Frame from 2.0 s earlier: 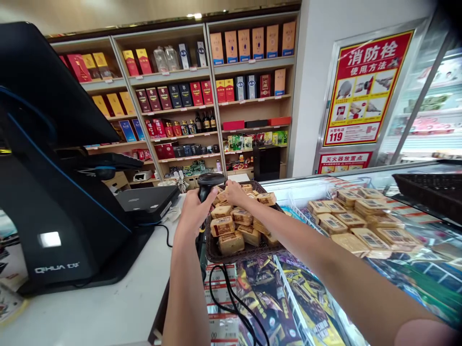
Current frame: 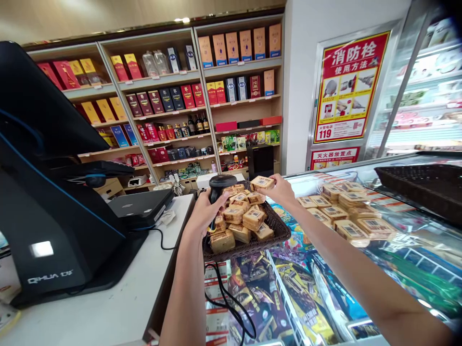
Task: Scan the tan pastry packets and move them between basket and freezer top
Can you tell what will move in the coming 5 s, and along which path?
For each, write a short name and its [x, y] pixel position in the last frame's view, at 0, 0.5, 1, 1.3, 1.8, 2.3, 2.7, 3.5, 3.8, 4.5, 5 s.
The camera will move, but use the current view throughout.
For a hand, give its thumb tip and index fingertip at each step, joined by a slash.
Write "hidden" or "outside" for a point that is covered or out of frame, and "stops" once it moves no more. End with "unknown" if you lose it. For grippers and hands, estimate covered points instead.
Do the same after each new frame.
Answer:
black handheld barcode scanner: [220, 185] [226, 183] [235, 186] [233, 186] [243, 186] [232, 185] [208, 185] [238, 188] [245, 188] [236, 184] [244, 185]
tan pastry packet: [306, 203] [306, 203] [301, 202] [287, 200] [275, 186] [270, 191] [234, 192] hidden hidden hidden hidden
tan pastry packet: [320, 217] [320, 217] [320, 217] [320, 217] [320, 217] [320, 217] [320, 217] [310, 214] [309, 206] [276, 183] [274, 184]
left hand: [233, 193]/[225, 198] [237, 195]/[229, 197] [246, 198]/[237, 201] [242, 199]/[232, 200] [251, 197]/[242, 201] [237, 193]/[227, 201] [215, 189]/[209, 199] [246, 197]/[237, 203] [253, 198]/[243, 203] [242, 196]/[233, 201] [251, 196]/[240, 204]
right hand: [259, 190]/[268, 181] [252, 186]/[257, 179] [291, 209]/[293, 202] [284, 204]/[288, 194] [273, 196]/[277, 179] [272, 200]/[272, 185] [229, 196]/[237, 188] [307, 221]/[309, 214] [309, 214]/[310, 200] [277, 192]/[279, 174] [274, 193]/[275, 175]

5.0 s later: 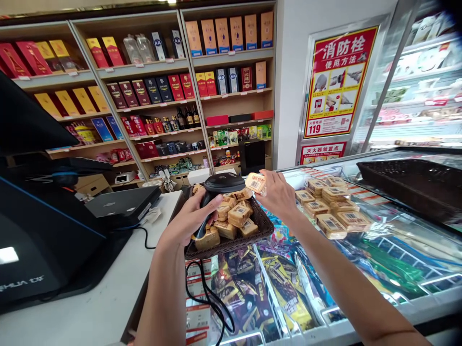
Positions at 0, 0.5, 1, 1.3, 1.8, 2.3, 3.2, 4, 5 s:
black handheld barcode scanner: [222, 185] [205, 183] [226, 187] [229, 189] [214, 183] [226, 187] [296, 197] [293, 212] [289, 209]
tan pastry packet: [256, 183] [235, 185] hidden hidden hidden hidden hidden hidden hidden
tan pastry packet: [331, 226] [331, 226] [326, 223] [324, 221] [253, 188] [252, 185] hidden hidden hidden
tan pastry packet: hidden [316, 209] [316, 209] [316, 209] [316, 209] [316, 209] [322, 201] [316, 212] hidden
tan pastry packet: [354, 221] [354, 221] [354, 221] [354, 221] [354, 221] [354, 221] [354, 221] [354, 221] [345, 209]
left hand: [227, 197]/[218, 204] [211, 192]/[205, 201] [230, 197]/[222, 203] [235, 198]/[229, 201] [218, 194]/[211, 199] [231, 199]/[224, 202] [307, 213]/[291, 214] [308, 228]/[291, 229] [303, 220]/[288, 228]
right hand: [258, 190]/[259, 173] [235, 192]/[240, 179] [299, 214]/[310, 208] [319, 229]/[324, 218] [258, 195]/[259, 176] [254, 194]/[254, 175] [304, 201]/[314, 194] [299, 218]/[305, 195] [339, 215]/[364, 204]

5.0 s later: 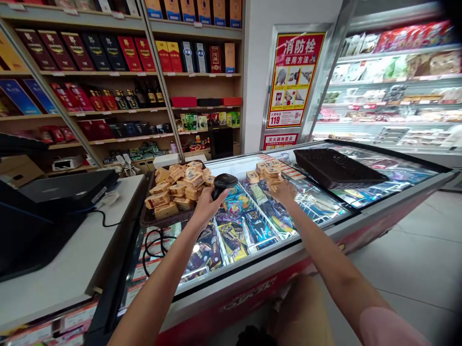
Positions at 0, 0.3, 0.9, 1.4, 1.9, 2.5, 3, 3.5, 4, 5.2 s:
black handheld barcode scanner: [224, 184] [221, 185] [212, 195] [175, 203] [154, 203] [220, 183] [221, 185] [233, 201] [215, 202] [194, 181]
tan pastry packet: [275, 185] [260, 191] [234, 193] [210, 198] [192, 196] hidden hidden hidden hidden hidden
tan pastry packet: hidden hidden [275, 190] [275, 190] [275, 190] [275, 185] [262, 182] [252, 198] [231, 189] hidden
left hand: [230, 190]/[224, 197] [228, 191]/[222, 199] [217, 207]/[213, 204] [179, 212]/[176, 218] [160, 210]/[158, 219] [226, 191]/[219, 199] [228, 197]/[219, 201] [237, 214]/[230, 211] [220, 214]/[216, 210] [201, 190]/[194, 198]
right hand: [269, 190]/[285, 181] [256, 199]/[266, 181] [232, 205]/[235, 181] [209, 211]/[209, 188] [196, 207]/[189, 197] [267, 183]/[281, 177] [257, 195]/[267, 176] [254, 209]/[255, 186] [231, 202]/[238, 180] [266, 175]/[279, 169]

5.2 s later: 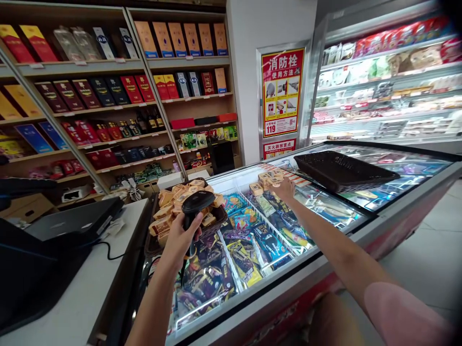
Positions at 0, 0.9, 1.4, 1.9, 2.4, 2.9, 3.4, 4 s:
black handheld barcode scanner: [196, 204] [209, 218] [198, 209] [174, 204] [198, 192] [223, 200] [220, 216] [137, 233]
tan pastry packet: [279, 180] [234, 207] [225, 196] [195, 183] hidden hidden hidden hidden
tan pastry packet: [256, 188] [256, 188] [256, 188] [256, 188] [246, 190] [249, 192] [241, 206] [175, 232]
left hand: [205, 213]/[198, 221] [214, 230]/[212, 230] [204, 219]/[202, 220] [180, 211]/[177, 219] [205, 200]/[201, 207] [231, 208]/[226, 215] [227, 229]/[222, 229] [147, 241]/[145, 250]
right hand: [270, 185]/[283, 178] [242, 219]/[235, 194] [229, 207]/[227, 186] [191, 179]/[199, 177] [240, 188]/[245, 180] [251, 198]/[252, 186] [243, 214]/[243, 202] [180, 240]/[179, 221]

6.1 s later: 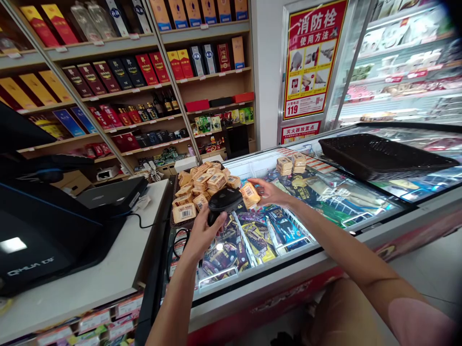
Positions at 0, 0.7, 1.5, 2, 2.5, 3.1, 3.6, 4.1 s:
black handheld barcode scanner: [223, 202] [210, 197] [252, 185] [245, 197] [218, 206] [188, 216] [214, 201] [234, 195]
tan pastry packet: [249, 194] [233, 186] hidden hidden hidden hidden hidden hidden
tan pastry packet: [284, 163] [284, 163] [276, 162] [274, 187] [261, 193] [205, 164] hidden hidden
tan pastry packet: hidden hidden hidden [285, 169] [285, 169] [285, 169] [283, 168] [273, 174]
left hand: [228, 212]/[221, 215] [216, 207]/[213, 213] [259, 194]/[253, 196] [254, 209]/[246, 214] unknown
right hand: [256, 206]/[246, 182] [233, 194]/[242, 182] [275, 169]/[280, 158] [266, 200]/[268, 183] [259, 199]/[259, 185] [207, 171]/[212, 164] [262, 168]/[266, 161] [272, 176]/[273, 173]

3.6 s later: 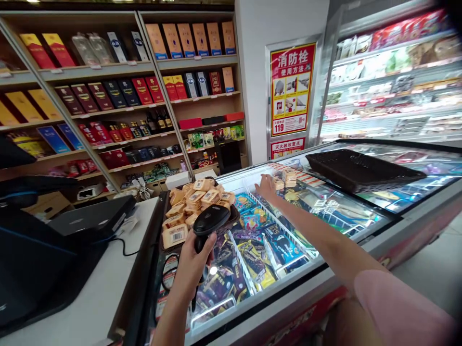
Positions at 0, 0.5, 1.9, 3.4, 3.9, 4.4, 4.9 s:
black handheld barcode scanner: [209, 222] [230, 215] [207, 237] [213, 214] [219, 228] [218, 226] [181, 212]
tan pastry packet: [276, 184] [267, 190] [239, 223] hidden hidden hidden hidden
tan pastry packet: [289, 177] [289, 177] [289, 177] [288, 174] [252, 220] [244, 222] [224, 176]
left hand: [217, 232]/[213, 239] [238, 224]/[231, 233] [207, 249]/[201, 255] [220, 220]/[215, 229] [225, 242]/[218, 242] [226, 240]/[221, 242] [188, 217]/[186, 231]
right hand: [256, 184]/[259, 177] [267, 192]/[268, 188] [244, 235]/[241, 222] [281, 177]/[291, 174] [252, 228]/[249, 210] [248, 231]/[247, 214] [222, 181]/[228, 174]

